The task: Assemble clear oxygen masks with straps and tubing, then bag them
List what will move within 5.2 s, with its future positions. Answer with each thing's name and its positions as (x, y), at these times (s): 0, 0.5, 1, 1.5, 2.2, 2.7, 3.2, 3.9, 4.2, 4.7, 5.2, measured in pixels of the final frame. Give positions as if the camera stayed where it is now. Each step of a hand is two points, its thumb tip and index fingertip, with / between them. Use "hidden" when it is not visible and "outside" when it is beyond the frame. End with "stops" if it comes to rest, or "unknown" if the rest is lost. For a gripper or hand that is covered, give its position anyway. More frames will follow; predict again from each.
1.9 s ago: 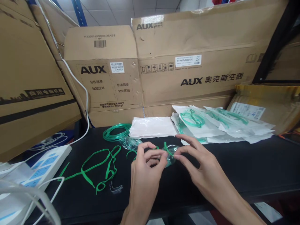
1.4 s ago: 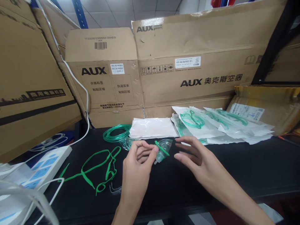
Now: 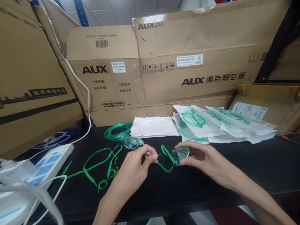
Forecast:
clear oxygen mask: (181, 154) (177, 157) (175, 163) (174, 163) (173, 158) (173, 162) (170, 163) (169, 162) (171, 164) (169, 162) (183, 152)
green elastic strap: (168, 164) (169, 167) (167, 169) (166, 167) (161, 156) (164, 161) (165, 161) (170, 158) (169, 160) (160, 154) (176, 161)
left hand: (154, 154)/(156, 160) (162, 154)/(166, 159) (163, 157)/(166, 161) (166, 155)/(168, 158) (175, 164)/(173, 160) (171, 166)/(170, 162) (167, 166)/(170, 161) (164, 163)/(165, 162) (168, 161)/(164, 165) (162, 154)/(157, 143) (175, 162)/(170, 145)
right hand: (179, 160)/(176, 151) (176, 167)/(171, 154) (173, 173)/(168, 161) (176, 155)/(168, 153) (174, 156)/(175, 160) (173, 156)/(174, 161) (178, 155)/(178, 162) (190, 144)/(191, 149) (187, 147)/(187, 151) (170, 158)/(171, 156) (176, 150)/(175, 143)

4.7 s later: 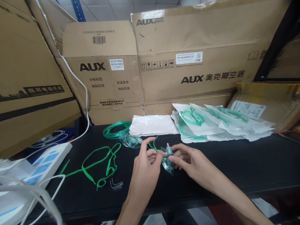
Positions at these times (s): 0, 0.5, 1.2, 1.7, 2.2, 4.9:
clear oxygen mask: (168, 160) (182, 150) (185, 162) (187, 163) (186, 161) hidden
green elastic strap: (159, 152) (174, 159) (159, 158) (160, 158) (159, 158) hidden
coiled green tubing: (117, 129) (117, 129) (121, 128) (115, 126) (109, 95) (161, 159)
left hand: (161, 152)/(156, 141) (174, 160)/(169, 143) (125, 128)/(123, 126) (122, 119)/(120, 121) (109, 97)/(112, 96) (165, 181)/(173, 170)
right hand: (169, 156)/(170, 154) (175, 148)/(174, 141) (178, 166)/(176, 154) (176, 158)/(178, 149) (178, 164)/(176, 153) unknown

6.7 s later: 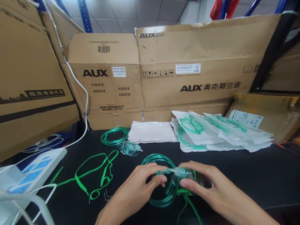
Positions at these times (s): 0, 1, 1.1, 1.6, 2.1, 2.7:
green elastic strap: (187, 201) (183, 204) (183, 204) (190, 209) (189, 206) (185, 206)
coiled green tubing: (158, 179) (155, 174) stops
left hand: (166, 175)/(171, 181) (165, 170)/(167, 171) (165, 170)/(168, 171) (165, 171)/(170, 179) (164, 172)/(168, 180) (165, 169)/(171, 174)
right hand: (180, 179)/(177, 170) (176, 180)/(173, 176) (176, 179)/(172, 175) (176, 183)/(174, 176) (175, 181)/(181, 186) (178, 171)/(190, 191)

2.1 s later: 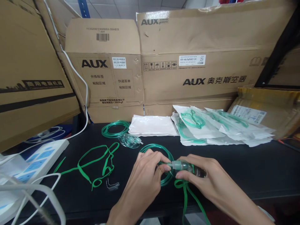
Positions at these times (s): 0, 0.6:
right hand: (175, 171)/(180, 177) (177, 163)/(189, 181)

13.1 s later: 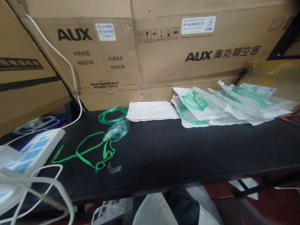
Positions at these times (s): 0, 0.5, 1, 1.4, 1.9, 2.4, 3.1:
clear oxygen mask: (117, 130) (117, 130) (117, 130) (116, 126) (127, 122) (149, 129) (166, 147)
clear oxygen mask: (116, 133) (116, 133) (116, 133) (116, 129) (124, 132) (125, 129) (125, 129)

